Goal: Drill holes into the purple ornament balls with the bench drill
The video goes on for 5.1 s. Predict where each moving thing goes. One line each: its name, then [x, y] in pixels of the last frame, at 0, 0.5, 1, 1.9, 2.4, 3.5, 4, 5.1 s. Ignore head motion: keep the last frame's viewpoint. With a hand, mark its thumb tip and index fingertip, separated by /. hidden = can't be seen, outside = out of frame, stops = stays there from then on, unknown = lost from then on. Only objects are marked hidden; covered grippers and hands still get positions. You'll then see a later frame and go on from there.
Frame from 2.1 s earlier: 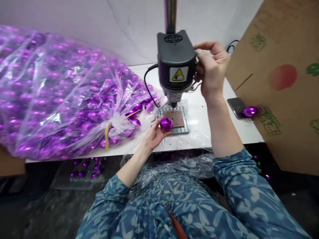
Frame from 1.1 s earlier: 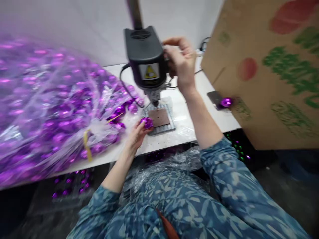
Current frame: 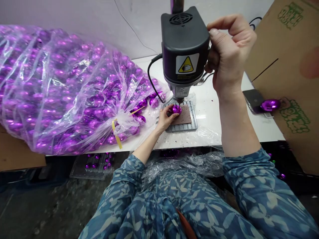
purple ornament ball: [176, 109] [180, 112] [180, 112] [180, 112] [181, 112] [177, 113] [176, 156] hidden
purple ornament ball: [154, 102] [154, 102] [154, 102] [154, 102] [154, 102] [154, 102] [154, 102] [146, 101]
drill feed lever with red knob: [211, 46] [211, 45] [212, 47] [213, 84] [212, 93] [219, 44] [219, 40] hidden
left hand: [178, 113]/[174, 105] [182, 117]/[179, 107] [183, 116]/[179, 106] [184, 117]/[179, 107] [184, 117]/[179, 107] [182, 117]/[175, 108] [174, 163]/[181, 162] [149, 101]/[148, 97]
right hand: [209, 31]/[211, 30] [207, 31]/[211, 30] [209, 32]/[211, 31] [213, 71]/[210, 69] [211, 88]/[210, 86] [205, 31]/[210, 28] [208, 34]/[210, 29] unknown

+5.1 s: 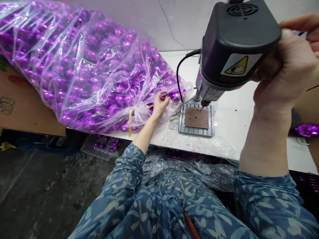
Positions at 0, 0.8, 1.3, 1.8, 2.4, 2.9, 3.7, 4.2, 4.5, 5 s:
purple ornament ball: [165, 98] [170, 97] [178, 110] [189, 112] [198, 115] stops
drill feed lever with red knob: hidden [286, 44] [287, 45] [283, 50] [281, 50] [283, 50] [278, 58] [264, 91] [260, 96] [254, 101]
left hand: [168, 98]/[168, 93] [170, 93]/[171, 89] [176, 104]/[181, 106] [190, 112]/[189, 105] [199, 120]/[198, 109] stops

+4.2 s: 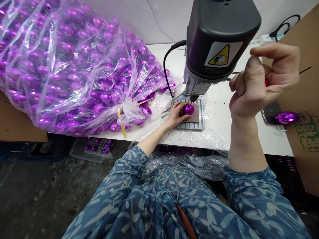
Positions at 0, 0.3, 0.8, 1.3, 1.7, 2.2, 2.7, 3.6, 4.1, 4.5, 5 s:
purple ornament ball: [189, 110] [190, 110] [189, 110] [189, 110] [189, 109] [179, 154] hidden hidden hidden hidden hidden
purple ornament ball: hidden hidden hidden hidden hidden hidden hidden [161, 95] [180, 108] [186, 106] [188, 109]
drill feed lever with red knob: [247, 81] [243, 86] [238, 92] [235, 95] [254, 59] [264, 37] [264, 34] [265, 35] [265, 39] stops
left hand: [190, 115]/[189, 104] [191, 115]/[189, 104] [191, 116]/[189, 104] [191, 116]/[189, 104] [191, 115]/[188, 103] [181, 165]/[183, 156] [156, 101]/[162, 99] [158, 92]/[160, 88] [181, 106]/[180, 104] [187, 108]/[185, 100] [190, 115]/[187, 104]
right hand: [254, 57]/[249, 55] [252, 67]/[246, 66] [246, 86]/[243, 84] [234, 97]/[231, 92] [263, 23]/[258, 30] [256, 22]/[263, 20] [254, 17]/[261, 18] [258, 15]/[259, 22] [258, 14]/[257, 22] [259, 22]/[259, 22] [258, 22]/[258, 23]

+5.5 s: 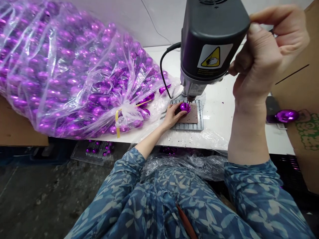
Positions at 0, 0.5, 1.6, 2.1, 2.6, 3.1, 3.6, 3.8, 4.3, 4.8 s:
purple ornament ball: [185, 108] [187, 111] [188, 110] [188, 110] [188, 110] [188, 110] [188, 110] [183, 114] [173, 152] hidden
drill feed lever with red knob: [255, 41] [254, 41] [248, 56] [242, 78] [236, 89] [231, 94] [247, 64] [255, 41] [255, 37] [255, 35]
left hand: [186, 110]/[184, 103] [189, 116]/[186, 105] [190, 116]/[187, 105] [190, 116]/[187, 105] [191, 116]/[186, 105] [191, 115]/[187, 105] [191, 115]/[187, 105] [189, 119]/[183, 109] [176, 162]/[176, 152] [167, 87]/[167, 88]
right hand: [247, 21]/[247, 24] [245, 23]/[246, 25] [246, 22]/[250, 25] [248, 54]/[242, 53] [241, 79]/[237, 77] [233, 95]/[230, 87] [253, 32]/[251, 35] [248, 17]/[253, 19] [245, 19]/[250, 20] [248, 21]/[253, 20]

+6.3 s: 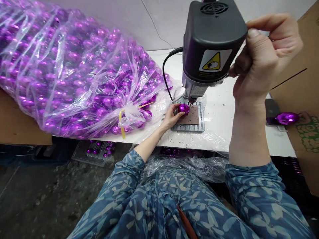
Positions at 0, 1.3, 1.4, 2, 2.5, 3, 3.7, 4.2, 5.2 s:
purple ornament ball: [183, 109] [189, 111] [189, 111] [189, 111] [189, 111] [189, 111] [177, 155] hidden hidden
purple ornament ball: hidden hidden hidden hidden hidden hidden hidden [154, 93] [182, 107]
drill feed lever with red knob: [252, 46] [251, 55] [250, 57] [237, 89] [232, 95] [237, 84] [252, 41] [253, 40] [252, 44]
left hand: [186, 112]/[181, 105] [194, 116]/[188, 108] [194, 116]/[188, 108] [193, 116]/[188, 108] [193, 116]/[188, 108] [192, 116]/[188, 107] [179, 168]/[180, 159] [152, 100]/[157, 95] [183, 110]/[179, 103]
right hand: [251, 17]/[245, 30] [254, 36]/[245, 37] [253, 39]/[244, 40] [242, 75]/[238, 72] [236, 93]/[235, 89] [243, 71]/[243, 67] [241, 30]/[244, 25] [242, 30]/[248, 25] [245, 29]/[247, 31]

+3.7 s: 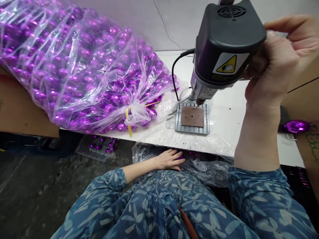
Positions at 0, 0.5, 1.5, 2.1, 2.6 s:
purple ornament ball: hidden [160, 93] [187, 109] [194, 113] [194, 113]
left hand: [181, 170]/[183, 160] [158, 100]/[163, 95] [189, 111]/[185, 105] [195, 119]/[193, 107] [196, 119]/[194, 108]
right hand: [257, 35]/[262, 30] [259, 35]/[266, 30] [262, 34]/[264, 36] [262, 33]/[263, 34] [261, 37]/[263, 38]

